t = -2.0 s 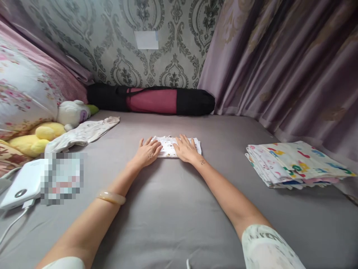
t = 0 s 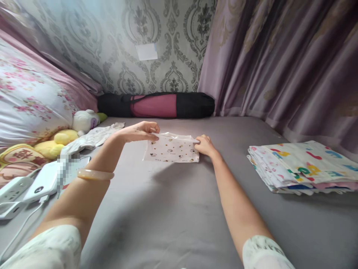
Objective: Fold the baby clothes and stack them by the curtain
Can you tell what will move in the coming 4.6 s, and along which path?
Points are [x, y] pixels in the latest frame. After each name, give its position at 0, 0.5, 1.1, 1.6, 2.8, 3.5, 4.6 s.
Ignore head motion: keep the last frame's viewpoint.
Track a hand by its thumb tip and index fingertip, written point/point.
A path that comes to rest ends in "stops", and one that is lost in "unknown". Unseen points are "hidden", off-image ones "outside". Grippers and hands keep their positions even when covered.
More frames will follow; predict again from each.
white speckled folded baby garment: [172, 148] [173, 135] [175, 148] stops
left hand: [158, 138]/[159, 136] [152, 127]/[154, 126] [149, 154]/[158, 153] [171, 144]/[172, 138] [171, 145]/[169, 139] [162, 145]/[161, 139] [159, 148]/[163, 144]
right hand: [197, 145]/[193, 143] [201, 133]/[196, 131] [202, 155]/[194, 155] [175, 145]/[174, 137] [176, 146]/[178, 139] [181, 146]/[185, 140] [173, 145]/[176, 139]

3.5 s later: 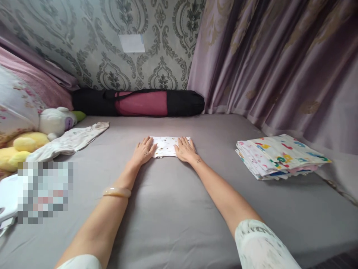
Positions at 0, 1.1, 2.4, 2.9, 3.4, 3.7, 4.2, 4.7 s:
left hand: [155, 145]/[153, 139] [153, 148]/[156, 144] [140, 145]/[144, 136] [140, 142]/[143, 136] [150, 147]/[154, 141] [154, 146]/[156, 141] stops
right hand: [176, 145]/[179, 138] [168, 144]/[169, 138] [147, 143]/[150, 137] [145, 142]/[147, 136] [157, 144]/[159, 138] [164, 142]/[166, 135] [170, 142]/[172, 135] [177, 142]/[180, 138]

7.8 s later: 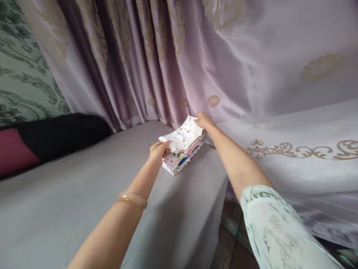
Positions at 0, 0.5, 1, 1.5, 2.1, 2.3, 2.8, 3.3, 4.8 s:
white speckled folded baby garment: [182, 136] [178, 140] [176, 142] [161, 146] stops
left hand: [171, 141]/[167, 144] [172, 146]/[168, 151] [132, 170]/[128, 169] [81, 193]/[80, 190] [70, 200]/[72, 197] [70, 200]/[71, 197] [71, 199]/[73, 195] [69, 198]/[72, 193] unknown
right hand: [196, 120]/[195, 119] [195, 126]/[192, 127] [195, 131]/[193, 125] [190, 131]/[190, 132] [166, 140]/[174, 132] [165, 142]/[174, 133] [167, 144]/[175, 134] [117, 165]/[117, 164] [55, 210]/[60, 212]

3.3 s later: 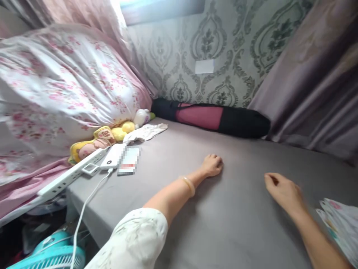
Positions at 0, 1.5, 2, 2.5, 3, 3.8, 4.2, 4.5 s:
pale pink long-sleeved baby shirt: [147, 132] [151, 128] [172, 142] [189, 154] [197, 158] [206, 167] [208, 164] [209, 164]
left hand: [222, 165]/[222, 163] [149, 119]/[150, 121] [190, 134]/[189, 137] [218, 151]/[218, 158] [210, 164]/[218, 157] [224, 159]/[222, 162] [211, 150]/[210, 150] [211, 160]/[209, 157]
right hand: [266, 177]/[264, 175] [215, 166]/[213, 167] [216, 166]/[213, 167] [216, 165]/[216, 157] [234, 162]/[238, 162] [228, 166]/[226, 156] [236, 158]/[234, 159] [236, 159]/[235, 160]

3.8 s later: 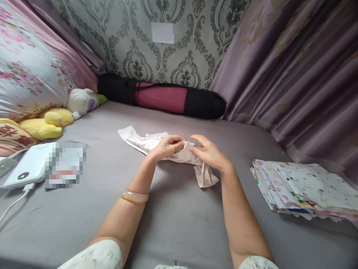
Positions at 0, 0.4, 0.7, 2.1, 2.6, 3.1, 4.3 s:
pale pink long-sleeved baby shirt: [175, 151] [177, 148] [177, 147] [174, 143] [187, 105] [179, 107] [179, 148]
left hand: [186, 143]/[186, 146] [174, 135]/[174, 135] [176, 146]/[174, 142] [149, 101]/[147, 101] [159, 67]/[154, 72] [157, 71]/[154, 73] [121, 73]/[122, 75]
right hand: [192, 149]/[189, 139] [199, 139]/[198, 141] [199, 140]/[199, 141] [221, 123]/[224, 122] [234, 87]/[231, 93] [229, 85]/[229, 89] [249, 109]/[242, 116]

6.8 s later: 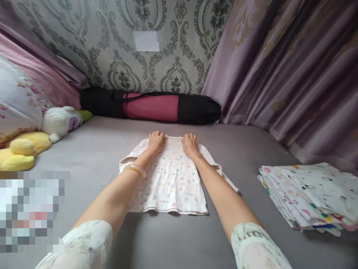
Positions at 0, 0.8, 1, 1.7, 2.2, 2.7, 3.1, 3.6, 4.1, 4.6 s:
left hand: [166, 138]/[163, 138] [192, 148]/[194, 149] [193, 150]/[196, 148] [200, 154]/[200, 148] [203, 157]/[200, 147] [202, 157]/[200, 147] [203, 157]/[200, 147] [154, 158]/[153, 150] [124, 174]/[112, 183] [133, 176]/[128, 170]
right hand: [183, 140]/[183, 138] [225, 178]/[230, 181] [225, 181]/[229, 183] [242, 156]/[240, 154] [224, 156]/[220, 151] [206, 157]/[209, 151] [228, 162]/[229, 156] [182, 149]/[181, 144] [172, 145]/[172, 139] [151, 146]/[155, 140]

